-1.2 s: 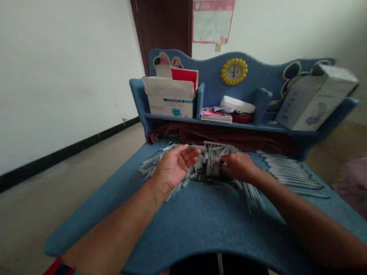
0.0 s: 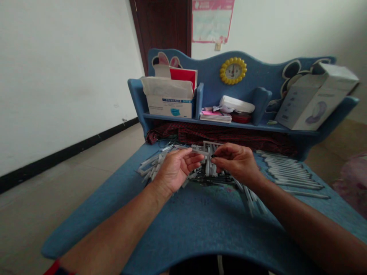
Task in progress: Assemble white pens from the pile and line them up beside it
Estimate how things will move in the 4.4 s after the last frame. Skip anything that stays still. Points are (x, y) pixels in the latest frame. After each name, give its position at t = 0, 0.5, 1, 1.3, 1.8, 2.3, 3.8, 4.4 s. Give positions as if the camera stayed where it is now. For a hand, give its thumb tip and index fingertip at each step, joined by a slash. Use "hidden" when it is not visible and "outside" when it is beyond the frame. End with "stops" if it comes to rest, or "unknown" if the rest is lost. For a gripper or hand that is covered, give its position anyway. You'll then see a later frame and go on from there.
right hand: (209, 163)/(216, 158) (211, 162)/(214, 162) (210, 162)/(215, 161) (209, 163)/(214, 161) (211, 164)/(212, 159) (214, 161)/(211, 161) (210, 162)/(211, 158) (212, 156)/(215, 170)

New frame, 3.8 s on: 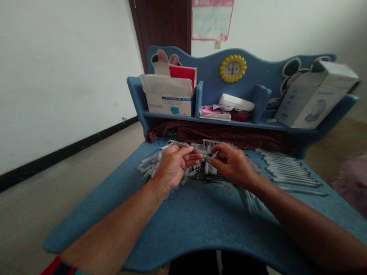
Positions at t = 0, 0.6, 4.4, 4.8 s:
white translucent pen barrel: (190, 148) (191, 149) (200, 138) (199, 138)
right hand: (208, 160)/(210, 156) (211, 154)/(214, 168) (218, 140)/(221, 146) (218, 140)/(221, 148)

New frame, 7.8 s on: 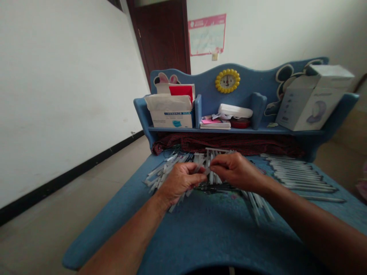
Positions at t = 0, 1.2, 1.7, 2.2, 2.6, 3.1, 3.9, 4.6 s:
white translucent pen barrel: (194, 171) (198, 169) (187, 161) (185, 161) (186, 160) (186, 159) (188, 163) hidden
left hand: (207, 177)/(206, 173) (207, 167)/(210, 178) (189, 156)/(191, 153) (183, 155)/(182, 153) (186, 156)/(183, 154) (189, 158)/(185, 157) (193, 161)/(192, 162) (204, 161)/(206, 174)
right hand: (212, 168)/(211, 172) (219, 160)/(214, 160) (211, 173)/(209, 176) (202, 181)/(201, 180) (203, 175)/(203, 175) (205, 170)/(205, 170) (208, 170)/(208, 170) (219, 176)/(211, 176)

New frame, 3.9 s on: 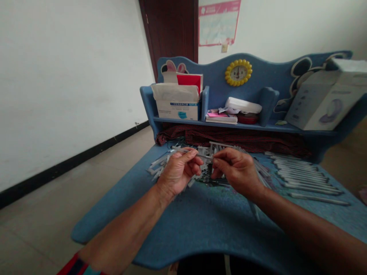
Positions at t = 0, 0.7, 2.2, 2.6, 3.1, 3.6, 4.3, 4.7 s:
white translucent pen barrel: (193, 153) hidden hidden hidden hidden (203, 158) (200, 155) (198, 153)
left hand: (198, 151)/(196, 153) (209, 152)/(210, 165) (209, 162)/(207, 165) (206, 161)/(205, 165) (205, 163)/(206, 164) (203, 151)/(203, 161) (202, 152)/(201, 157) (200, 151)/(198, 156)
right hand: (213, 161)/(213, 161) (224, 167)/(216, 167) (229, 172)/(226, 175) (215, 173)/(214, 175) (218, 166)/(214, 167) (214, 168)/(206, 163) (240, 184)/(237, 185) (237, 180)/(236, 182)

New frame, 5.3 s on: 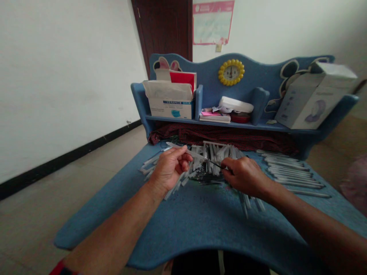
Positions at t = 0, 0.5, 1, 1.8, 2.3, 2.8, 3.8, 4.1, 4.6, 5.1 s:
white translucent pen barrel: (187, 151) (189, 154) (182, 145) (186, 145) (192, 152) (199, 159) (200, 160) (196, 156) stops
left hand: (188, 148)/(186, 153) (195, 153)/(193, 157) (180, 145)/(186, 145) (182, 145)/(188, 147) (191, 150)/(194, 153) (198, 156)/(200, 159) (204, 160)/(203, 161) (198, 155)/(198, 157) stops
right hand: (226, 169)/(223, 171) (226, 167)/(226, 169) (212, 158)/(212, 160) (236, 183)/(237, 185) (220, 175)/(219, 173) (221, 174)/(220, 172) (217, 174)/(221, 174) (214, 166)/(217, 163) (217, 165)/(216, 165) (216, 162)/(216, 164)

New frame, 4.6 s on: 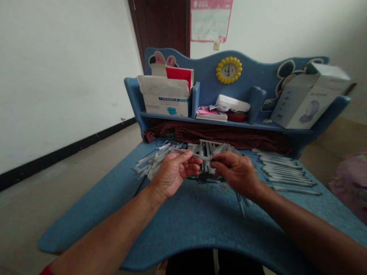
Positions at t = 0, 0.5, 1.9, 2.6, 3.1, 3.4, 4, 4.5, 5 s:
white translucent pen barrel: (192, 155) (193, 154) (193, 156) (193, 155) (193, 156) (193, 155) (175, 147) (177, 152) (176, 148)
left hand: (193, 154)/(194, 156) (193, 153)/(195, 156) (194, 155)/(195, 156) (196, 156)/(195, 155) (200, 160)/(199, 156) (198, 157)/(197, 155) (178, 142)/(178, 145) (181, 145)/(182, 148) (177, 142)/(180, 147)
right hand: (212, 165)/(212, 164) (212, 161)/(211, 164) (211, 165)/(212, 163) (211, 164)/(215, 175) (217, 163)/(217, 174) (215, 163)/(215, 175) (188, 186)/(184, 188) (178, 183)/(176, 186) (203, 159)/(204, 158)

